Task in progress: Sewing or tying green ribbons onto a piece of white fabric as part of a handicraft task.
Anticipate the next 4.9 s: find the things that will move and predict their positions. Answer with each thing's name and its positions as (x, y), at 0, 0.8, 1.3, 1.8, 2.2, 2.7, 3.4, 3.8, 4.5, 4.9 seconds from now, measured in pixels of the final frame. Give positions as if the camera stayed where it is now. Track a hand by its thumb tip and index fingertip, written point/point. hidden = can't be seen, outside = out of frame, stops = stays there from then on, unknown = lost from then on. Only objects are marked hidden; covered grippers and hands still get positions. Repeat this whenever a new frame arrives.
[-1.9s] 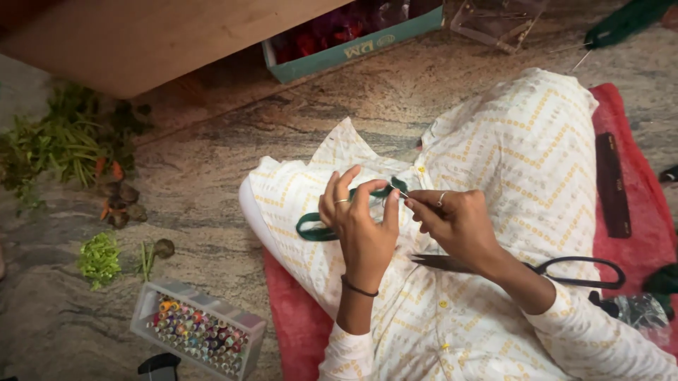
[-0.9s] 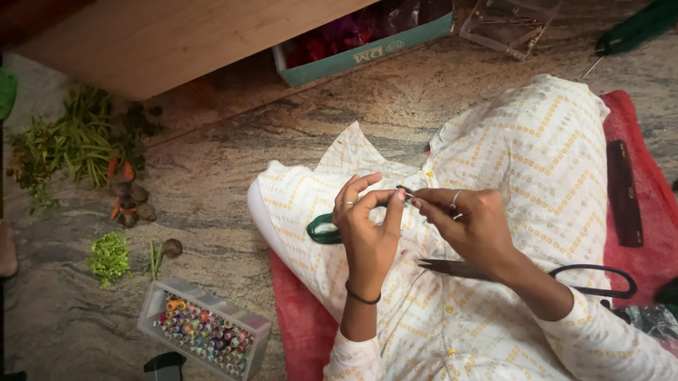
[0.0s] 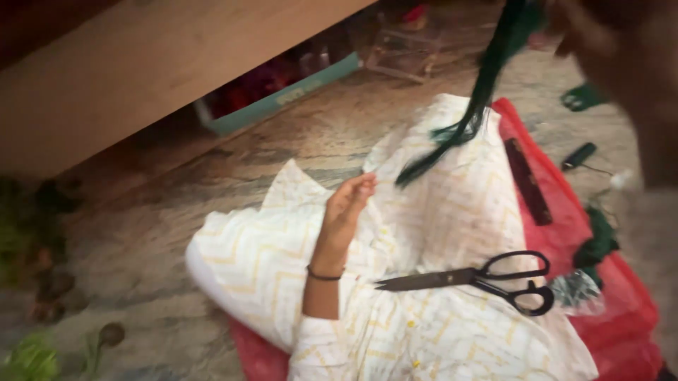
green thread bundle: (485, 90) (657, 69) stops
green thread bundle: (508, 41) (508, 41) (548, 43) outside (428, 107) (405, 137) (320, 150) (253, 184) (383, 181) (435, 173)
dark brown comb: (528, 181) (528, 181) (528, 181) (528, 181) (528, 181) (528, 181) (528, 181) (528, 181) (528, 181) (531, 164)
sewing needle: hidden hidden hidden (495, 66) (440, 65) (417, 97) hidden hidden hidden (403, 234)
right hand: (566, 10)/(554, 16) (623, 82)/(621, 99) (485, 90)/(485, 89) (500, 3)/outside (460, 27)/(450, 26) (422, 77)/(418, 77) (460, 122)/(459, 121) (429, 208)/(424, 204) (507, 166)/(501, 173) (529, 180)/(551, 167)

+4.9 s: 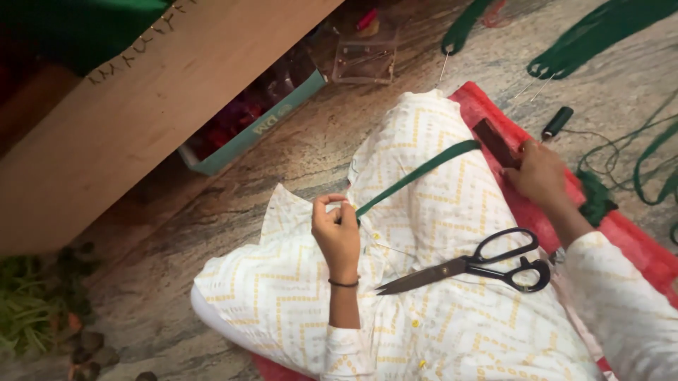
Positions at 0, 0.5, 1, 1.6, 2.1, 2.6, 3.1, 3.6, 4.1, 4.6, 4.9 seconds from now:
green thread bundle: (408, 180) (407, 180) (403, 176) (382, 191) (385, 193) (385, 201) (289, 252) (275, 296) (367, 235) (261, 246) (272, 246)
dark brown comb: (502, 150) (493, 170) (522, 103) (498, 99) (470, 138) (508, 156) (455, 198) (455, 198) (455, 198) (455, 198) hidden
left hand: (346, 202)/(343, 200) (341, 209)/(338, 204) (340, 226)/(336, 219) (332, 245)/(333, 240) (335, 247)/(333, 243) (326, 243)/(328, 240) (226, 262)/(229, 265) (191, 331)/(166, 335) (384, 273)/(429, 278) (192, 231)/(237, 158) (205, 209)/(269, 143)
right hand: (503, 168)/(522, 151) (498, 176)/(486, 162) (508, 143)/(503, 136) (489, 142)/(487, 135) (470, 144)/(474, 139) (517, 162)/(534, 162) (350, 232)/(344, 231) (349, 236)/(350, 239) (359, 169)/(360, 174) (288, 223)/(272, 210) (278, 233)/(262, 217)

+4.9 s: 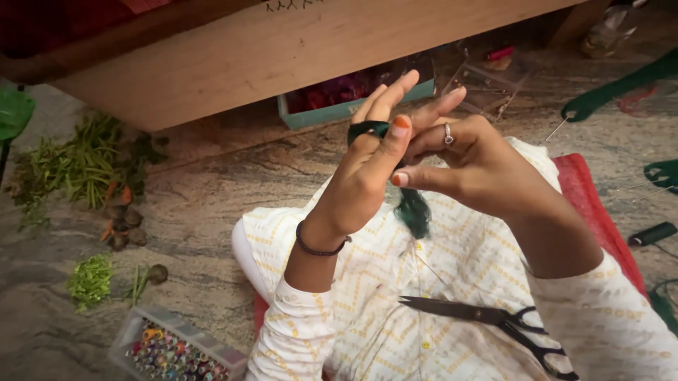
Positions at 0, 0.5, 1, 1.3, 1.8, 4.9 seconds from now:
green thread bundle: (403, 185) (399, 169) (396, 174) (374, 177) (350, 186) hidden
left hand: (402, 119)/(452, 99) (383, 99)/(411, 64) (370, 98)/(409, 82) (303, 88)/(364, 87) (256, 76)/(317, 64) unknown
right hand: (404, 181)/(394, 163) (414, 159)/(412, 152) (423, 168)/(411, 159) (454, 243)/(449, 246) (471, 288)/(445, 274) outside

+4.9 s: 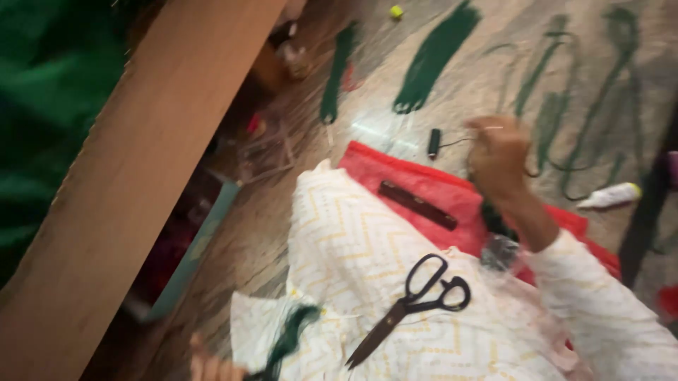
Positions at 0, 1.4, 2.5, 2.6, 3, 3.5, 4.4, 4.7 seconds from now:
right hand: (477, 142)/(467, 134) (335, 292)/(331, 290) (267, 345)/(261, 346) outside outside (297, 376)/(297, 374) (307, 354)/(304, 354) (310, 339)/(307, 339)

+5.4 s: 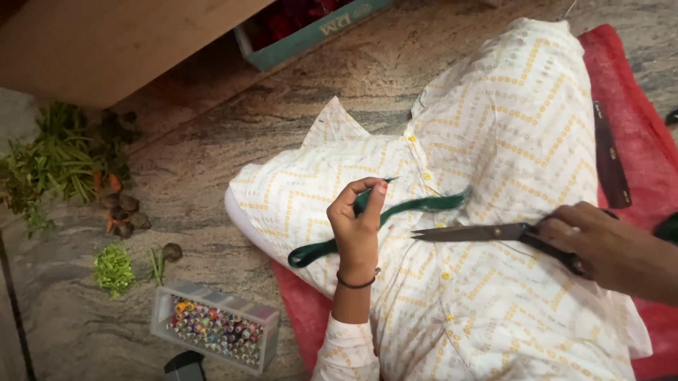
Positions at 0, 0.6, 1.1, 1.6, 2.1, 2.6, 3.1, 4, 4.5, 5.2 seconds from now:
green thread bundle: (383, 215) (368, 238) (364, 237) (361, 237) (370, 222) (375, 214) (372, 218) (354, 205) (358, 207) (360, 209)
black-handled scissors: (519, 232) (463, 242) (438, 228) (503, 165) (542, 153) stops
sewing needle: hidden hidden hidden hidden hidden hidden hidden (413, 173) (425, 178) (426, 183)
left hand: (382, 187)/(382, 183) (343, 177)/(347, 176) (340, 179)/(344, 179) (338, 178)/(342, 177) (354, 175)/(355, 175) (364, 174)/(364, 175) (361, 183)/(360, 180) (373, 188)/(376, 187) (381, 194)/(383, 192) (386, 194)/(386, 193)
right hand: (571, 261)/(540, 235) (482, 279)/(499, 259) (453, 265)/(477, 244) (506, 215)/(538, 204) (530, 208)/(559, 201) (422, 183)/(426, 177) (454, 166)/(454, 161) (412, 178)/(408, 171) (417, 184)/(413, 176) (417, 188)/(415, 183)

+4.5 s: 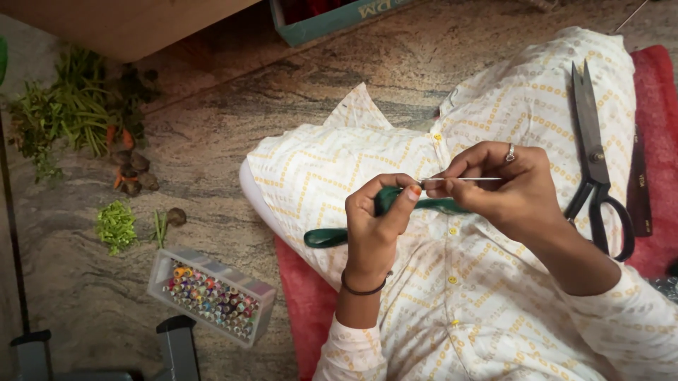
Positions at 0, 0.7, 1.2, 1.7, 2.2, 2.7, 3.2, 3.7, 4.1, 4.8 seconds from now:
green thread bundle: (388, 200) (390, 202) (387, 198) (368, 238) (363, 241) (361, 242) (409, 202) (413, 198) (408, 194) (415, 210)
sewing needle: (462, 179) (461, 185) (452, 183) (431, 174) (426, 188) (437, 200) hidden hidden hidden hidden
left hand: (415, 190)/(416, 188) (419, 191)/(419, 189) (414, 179)/(415, 178) (406, 174)/(416, 171) (405, 174)/(413, 173) (413, 178)/(415, 187) (440, 198)/(436, 173) (440, 193)/(438, 178) (425, 184)/(428, 186) (452, 211)/(425, 198)
right hand: (453, 184)/(450, 176) (451, 188)/(450, 182) (444, 180)/(443, 177) (440, 180)/(439, 175) (437, 191)/(432, 175) (438, 181)/(435, 177) (446, 183)/(436, 189) (449, 178)/(441, 185) (442, 193)/(434, 176) (438, 198)/(433, 199)

